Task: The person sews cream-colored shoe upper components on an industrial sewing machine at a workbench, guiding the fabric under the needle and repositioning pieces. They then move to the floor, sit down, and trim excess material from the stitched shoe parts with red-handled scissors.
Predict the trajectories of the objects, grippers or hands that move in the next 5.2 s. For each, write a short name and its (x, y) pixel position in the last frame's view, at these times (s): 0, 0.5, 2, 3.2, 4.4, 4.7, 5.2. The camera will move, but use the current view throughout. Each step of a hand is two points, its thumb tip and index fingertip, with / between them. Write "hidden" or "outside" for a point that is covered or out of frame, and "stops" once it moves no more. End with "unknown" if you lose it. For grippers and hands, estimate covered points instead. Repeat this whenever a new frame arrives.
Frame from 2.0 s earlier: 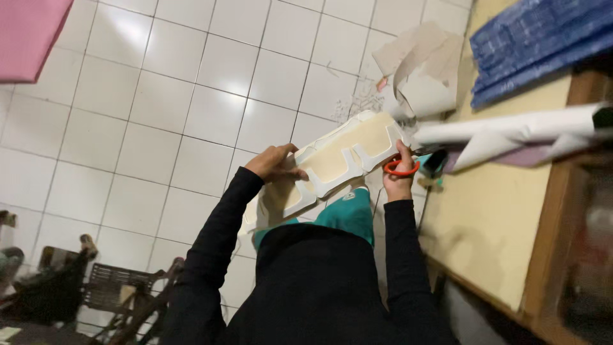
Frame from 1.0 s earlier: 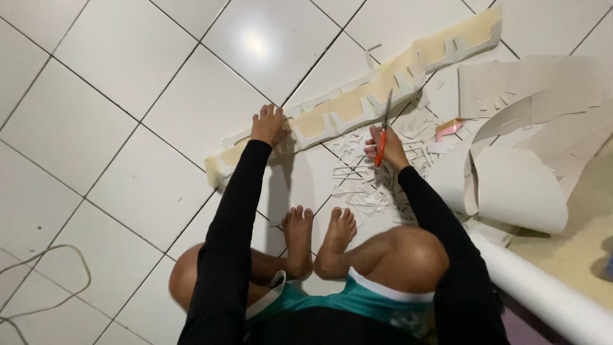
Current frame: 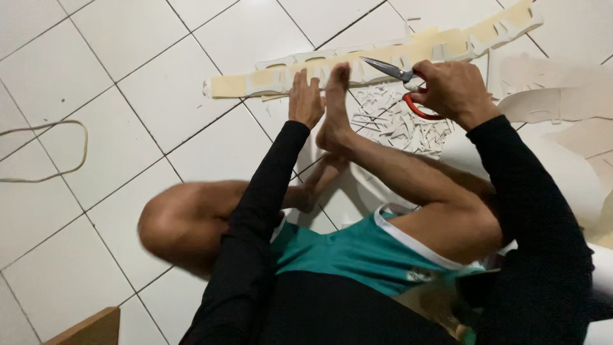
red-handled scissors: (407, 79) (337, 102) (335, 100) (323, 118) (341, 145) (333, 135) (334, 141)
long cream strip of shoe parts: (378, 65) (378, 65) (385, 51) (379, 51) (410, 17) stops
cream shoe piece with white U-shaped overlay: hidden hidden hidden hidden (288, 94) (284, 119) (284, 120)
left hand: (328, 91)/(320, 69) (321, 113)/(309, 99) (258, 59)/(259, 66) (300, 87)/(299, 83) (294, 75)/(296, 75) (302, 95)/(301, 91) (304, 100)/(298, 100)
right hand: (408, 96)/(418, 72) (337, 112)/(341, 83) (326, 98)/(332, 107) (324, 120)/(313, 131) (337, 147)/(333, 148) (329, 140)/(325, 141) (326, 145)/(330, 154)

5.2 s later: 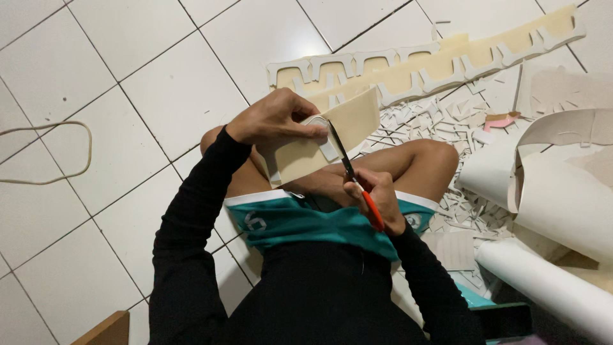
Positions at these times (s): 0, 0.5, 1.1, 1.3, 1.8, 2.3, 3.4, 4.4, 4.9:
red-handled scissors: (351, 175) (367, 163) (361, 152) (359, 152) (359, 157) (355, 160) (360, 161) (381, 155) (372, 170)
cream shoe piece with white U-shaped overlay: (300, 153) (303, 154) (303, 89) (301, 101) (300, 107) (311, 111) (331, 143) (290, 59) (284, 61)
left hand: (323, 135)/(315, 131) (328, 141)/(323, 130) (311, 101)/(313, 93) (322, 112)/(320, 103) (324, 122)/(322, 107) (328, 134)/(326, 124) (335, 130)/(336, 114) (273, 51)/(260, 27) (338, 106)/(318, 78)
right hand: (344, 184)/(346, 186) (367, 170)/(355, 179) (360, 157)/(348, 163) (359, 158)/(346, 158) (358, 164)/(348, 172) (355, 170)/(338, 165) (355, 168)/(350, 180) (384, 159)/(367, 165) (369, 170)/(359, 176)

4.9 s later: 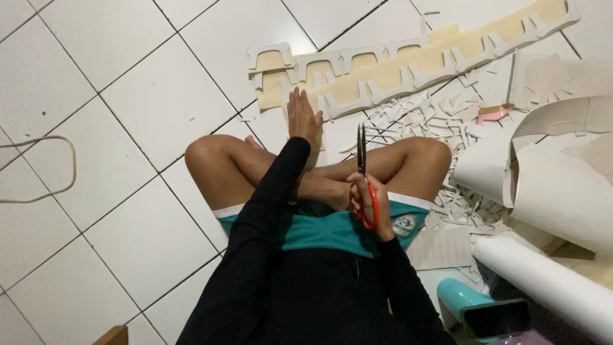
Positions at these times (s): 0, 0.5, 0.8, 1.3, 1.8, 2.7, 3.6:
red-handled scissors: (363, 175) (358, 180) (357, 181) (361, 175) (358, 171) (371, 141) (343, 160)
long cream strip of shoe parts: (441, 58) (444, 67) (444, 70) (438, 68) (431, 74) (428, 89) (428, 89)
shorter cream strip of shoe parts: (354, 61) (350, 83) stops
cream shoe piece with white U-shaped overlay: hidden hidden hidden hidden hidden (326, 146) (276, 109)
left hand: (325, 108)/(303, 80) (327, 125)/(312, 108) (329, 131)/(314, 111) (340, 123)/(349, 87) (339, 139)/(349, 103) (330, 137)/(331, 129) (304, 124)/(304, 111)
right hand: (360, 175)/(350, 181) (355, 181)/(350, 190) (353, 183)/(350, 192) (358, 177)/(348, 177) (357, 173)/(348, 182) (344, 156)/(353, 143) (339, 168)/(333, 175)

